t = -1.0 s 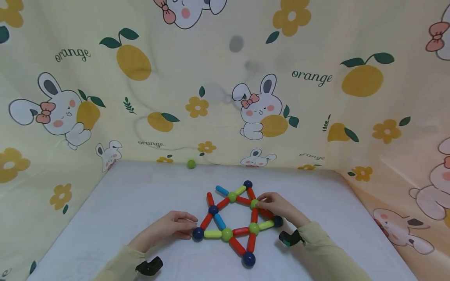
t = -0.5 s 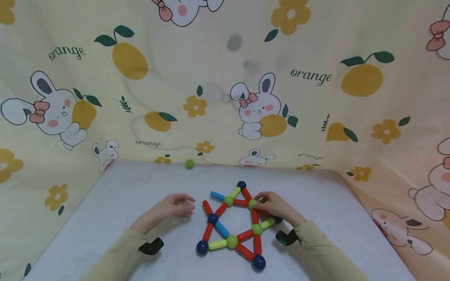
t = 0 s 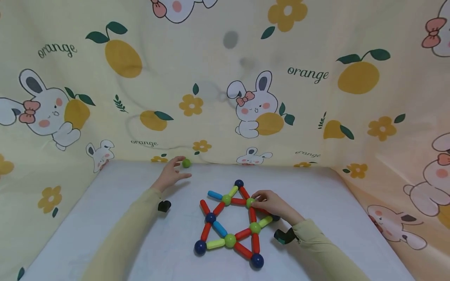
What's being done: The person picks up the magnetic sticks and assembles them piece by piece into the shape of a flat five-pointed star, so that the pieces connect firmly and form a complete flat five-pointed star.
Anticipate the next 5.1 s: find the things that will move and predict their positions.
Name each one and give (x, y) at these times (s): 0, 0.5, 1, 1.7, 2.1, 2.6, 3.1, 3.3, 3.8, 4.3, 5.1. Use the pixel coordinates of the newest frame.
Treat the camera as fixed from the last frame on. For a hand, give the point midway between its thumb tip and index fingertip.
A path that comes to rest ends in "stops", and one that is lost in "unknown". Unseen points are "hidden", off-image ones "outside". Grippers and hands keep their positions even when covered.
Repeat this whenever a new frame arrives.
green magnetic ball: (186, 163) (188, 165) (197, 177) (204, 191) (203, 195) (202, 196) (202, 196) (202, 197) (201, 196) (190, 194) (190, 195)
star of magnetic sticks and balls: (234, 219) (234, 218) (235, 218) (235, 218) (234, 219) (234, 218) (234, 219) (234, 219) (234, 218) (226, 207) (225, 206)
left hand: (192, 166) (195, 163) (203, 174) (210, 187) (207, 195) (207, 196) (205, 195) (204, 195) (205, 195) (194, 194) (204, 211)
right hand: (254, 201) (254, 201) (254, 202) (255, 202) (254, 202) (255, 202) (255, 202) (263, 202) (276, 212) (265, 193) (252, 205)

